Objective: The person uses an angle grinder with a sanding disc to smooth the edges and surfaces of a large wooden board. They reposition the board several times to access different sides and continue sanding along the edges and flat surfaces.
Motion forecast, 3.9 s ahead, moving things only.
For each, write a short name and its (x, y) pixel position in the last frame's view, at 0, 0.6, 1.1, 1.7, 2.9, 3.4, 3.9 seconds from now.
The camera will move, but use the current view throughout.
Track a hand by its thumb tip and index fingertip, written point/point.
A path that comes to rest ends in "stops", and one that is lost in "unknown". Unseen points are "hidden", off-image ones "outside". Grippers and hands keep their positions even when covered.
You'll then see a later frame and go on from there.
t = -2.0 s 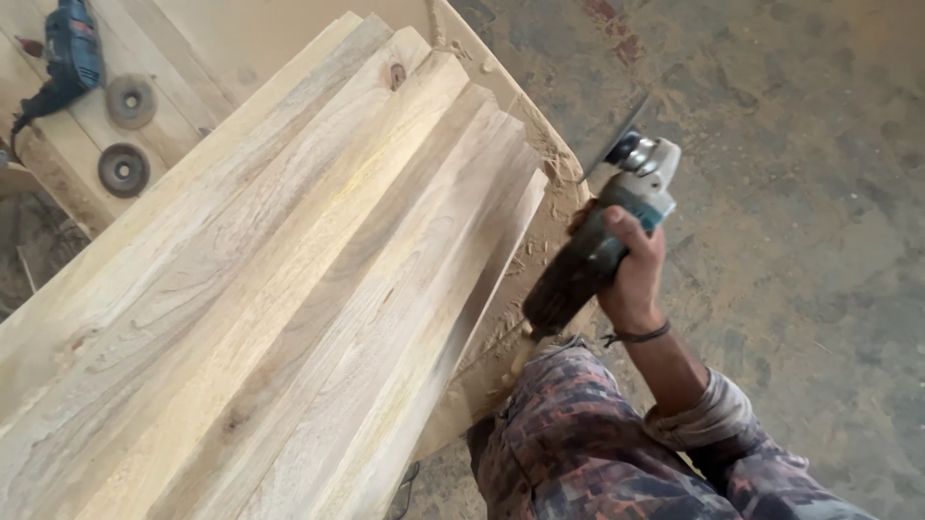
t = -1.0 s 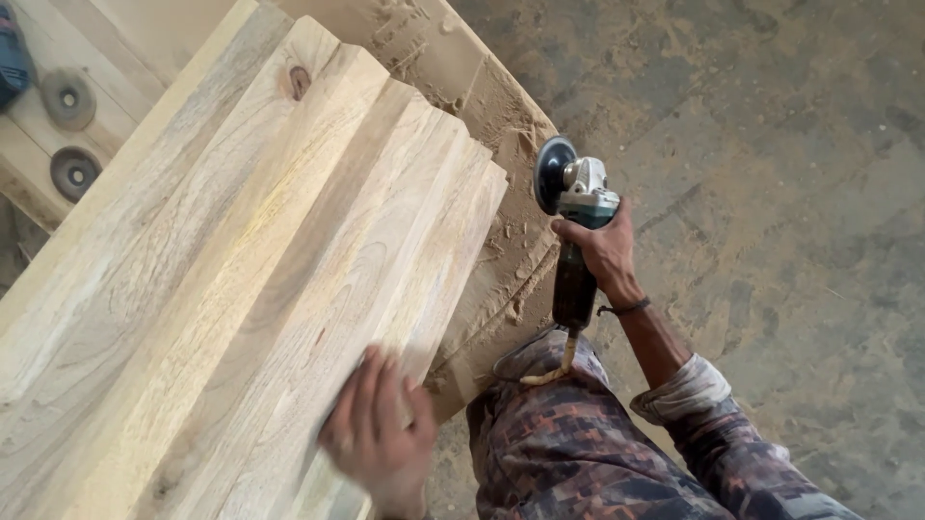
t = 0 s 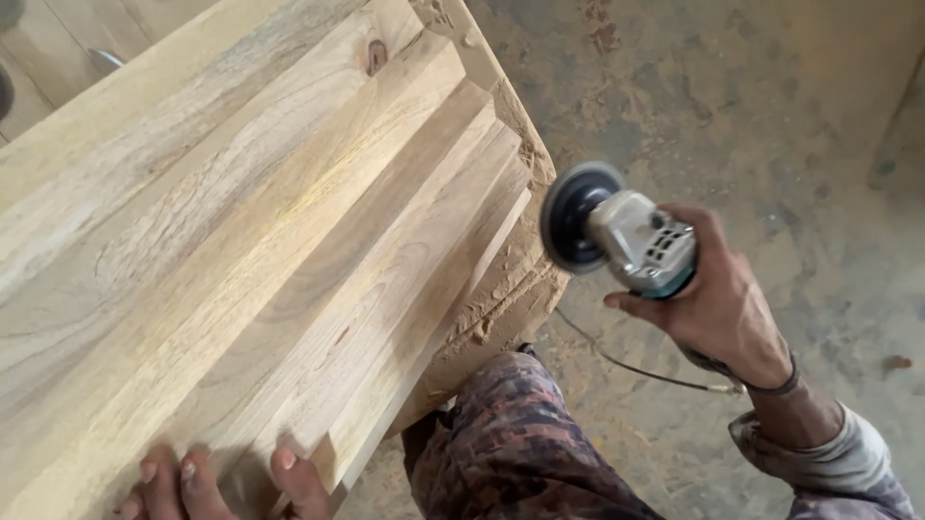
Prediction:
teal and silver angle grinder: (643, 248) (593, 255) (591, 241) (581, 250) (577, 228) (575, 231) (533, 242)
large ridged wooden board: hidden (255, 242) (258, 243) (266, 239) (237, 281) (190, 363) (210, 367)
right hand: (610, 304)/(664, 208) (579, 317)/(608, 214) (580, 308)/(607, 202) (577, 314)/(597, 204) (566, 283)/(599, 194) (550, 258)/(598, 221) (508, 249)/(552, 209)

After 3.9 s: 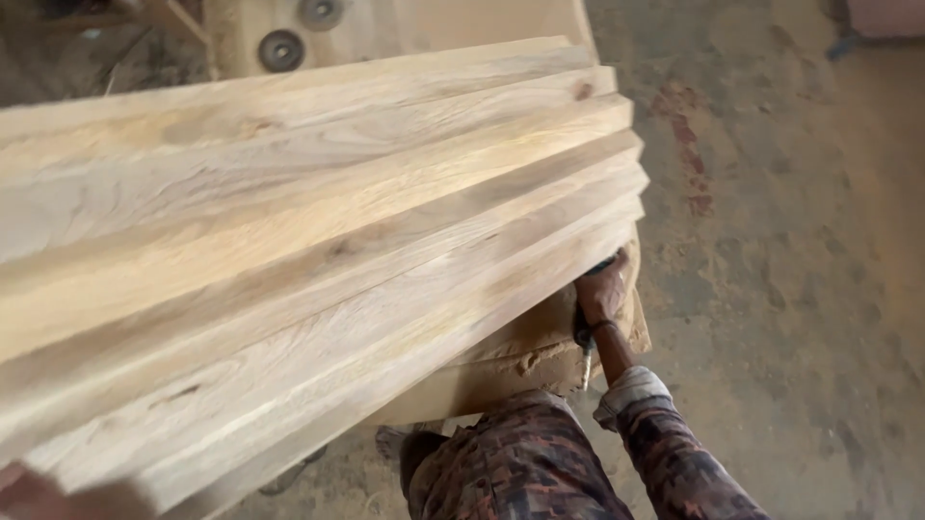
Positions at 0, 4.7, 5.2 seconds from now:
teal and silver angle grinder: (596, 269) (577, 227) (577, 227)
large ridged wooden board: (311, 231) (256, 172) (278, 191)
left hand: (65, 481)/(74, 465) (25, 449)/(54, 434) (113, 451)/(128, 428)
right hand: (572, 265)/(622, 249) (670, 72)/(636, 83) unknown

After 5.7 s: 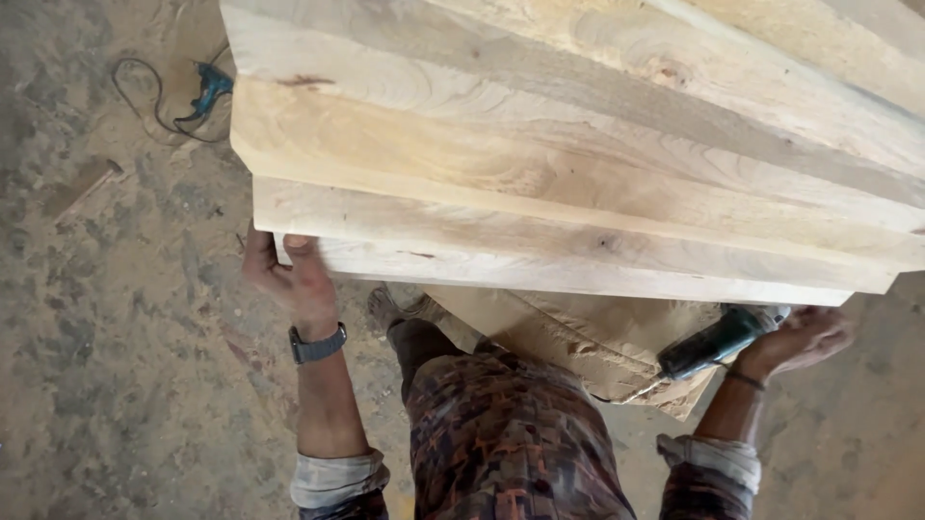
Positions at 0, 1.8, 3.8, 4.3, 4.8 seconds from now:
teal and silver angle grinder: (723, 338) (738, 353) (767, 376) (767, 376) (761, 337)
large ridged wooden board: (578, 144) (590, 153) (630, 138) (623, 150) (593, 165)
left hand: (293, 235)/(296, 218) (417, 285)/(406, 256) (281, 127)/(291, 110) (285, 130)/(292, 110) (264, 145)/(290, 159)
right hand: (833, 307)/(834, 317) (671, 344)/(727, 370) unknown

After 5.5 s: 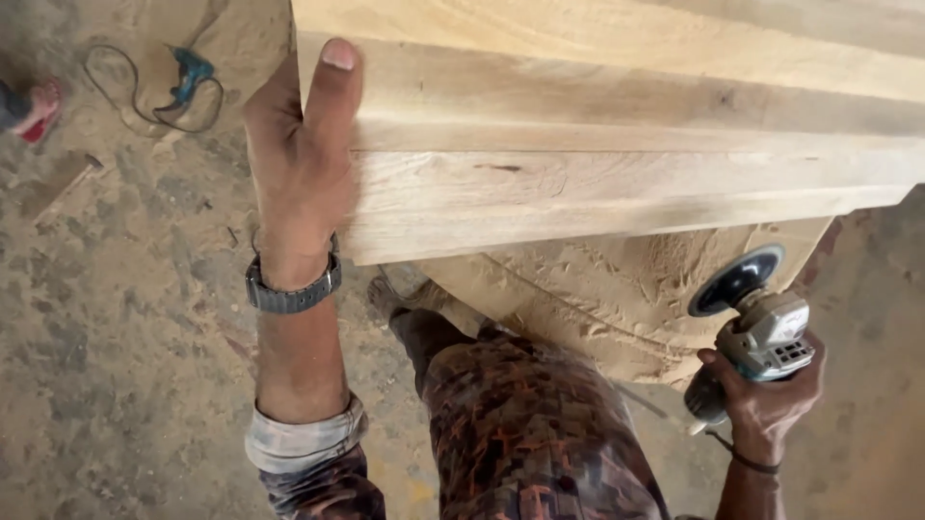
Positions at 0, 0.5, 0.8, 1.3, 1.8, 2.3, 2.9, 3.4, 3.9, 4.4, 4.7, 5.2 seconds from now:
teal and silver angle grinder: (754, 339) (587, 325) (515, 307) (471, 294) (508, 290) (546, 301) (504, 327) (465, 273) (446, 276) (418, 275) (397, 275) (385, 273)
large ridged wooden board: (607, 108) (587, 131) (565, 123) (548, 121) (558, 127) (565, 121) (584, 66) (550, 14) (533, 36) (519, 65) (514, 72) (502, 79)
left hand: (333, 67)/(365, 103) (371, 91)/(385, 126) (369, 78)/(401, 81) (358, 80)/(385, 82) (353, 90)/(383, 76) (350, 113)/(355, 149) (397, 88)/(393, 44) (414, 120)/(414, 110) (417, 123)/(415, 102) (419, 124)/(420, 106) (432, 138)/(433, 117) (429, 143)/(432, 113)
right hand: (706, 347)/(781, 328) (582, 371)/(635, 303) (524, 353)/(563, 285) (488, 353)/(515, 263) (510, 351)/(550, 270) (538, 358)/(588, 282) (526, 386)/(559, 281) (516, 345)/(516, 245) (498, 342)/(493, 246) (467, 338)/(460, 242) (453, 333)/(446, 241) (457, 335)/(437, 238)

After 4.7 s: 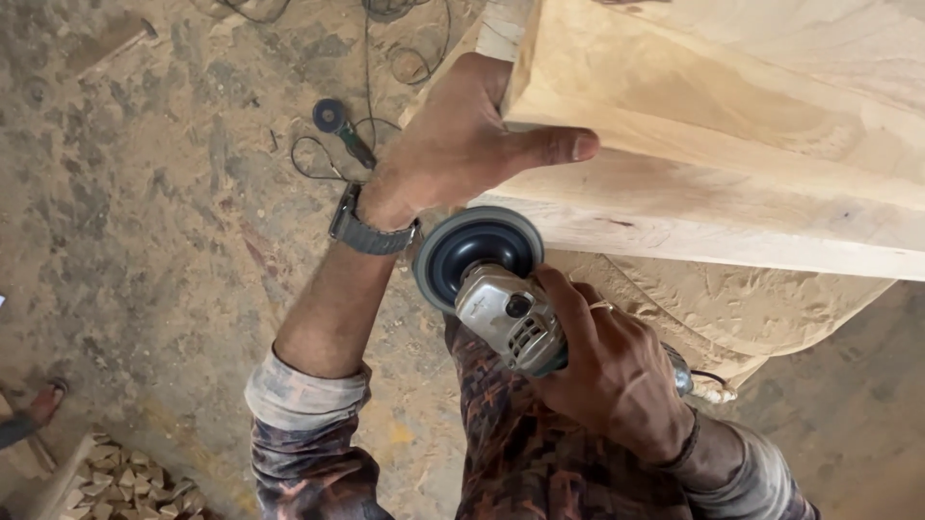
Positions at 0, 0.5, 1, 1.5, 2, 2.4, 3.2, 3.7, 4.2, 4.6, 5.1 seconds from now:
large ridged wooden board: (715, 123) (699, 127) (706, 121) (698, 117) (691, 120) (686, 121) (688, 121) (687, 122) (691, 120) (685, 120) (683, 121)

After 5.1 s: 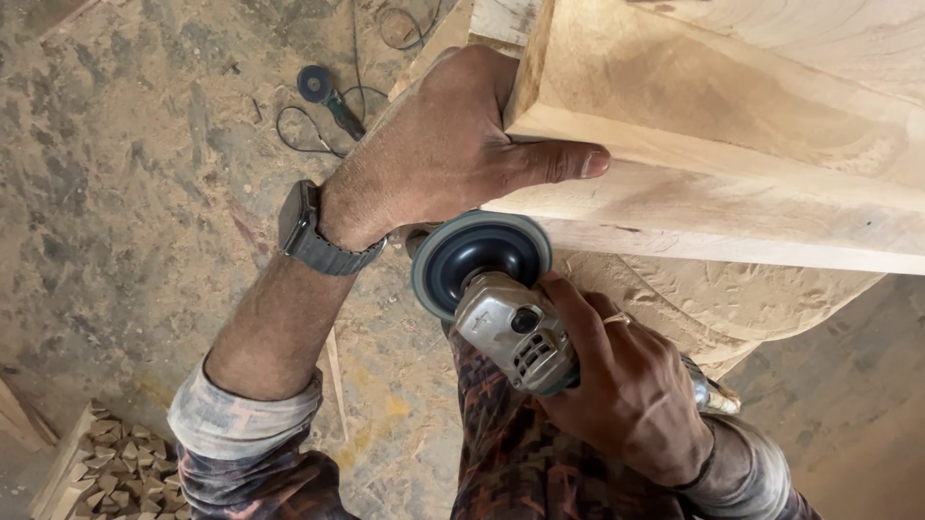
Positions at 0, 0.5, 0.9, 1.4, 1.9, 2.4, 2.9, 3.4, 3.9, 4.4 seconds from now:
teal and silver angle grinder: (512, 326) (516, 320) (509, 330) (513, 322) (505, 335) (518, 322) (538, 318) (564, 319) (581, 329) (532, 326)
large ridged wooden board: (715, 123) (719, 125) (717, 122) (716, 125) (714, 126) (717, 127) (722, 132) (725, 134) (725, 144) (720, 146)
left hand: (591, 180)/(599, 112) (589, 181)/(593, 115) (589, 176)/(596, 109) (589, 180)/(594, 113) (590, 181)/(594, 117) (592, 178)/(600, 114) (582, 169)/(583, 117) (581, 167)/(571, 120) (584, 172)/(586, 107) (582, 178)/(587, 105)
right hand: (523, 373)/(557, 275) (525, 370)/(561, 270) (523, 374)/(553, 275) (525, 372)/(558, 268) (522, 378)/(548, 281) (529, 377)/(563, 269) (543, 373)/(583, 271) (566, 370)/(614, 275) (572, 378)/(632, 291) (539, 375)/(577, 282)

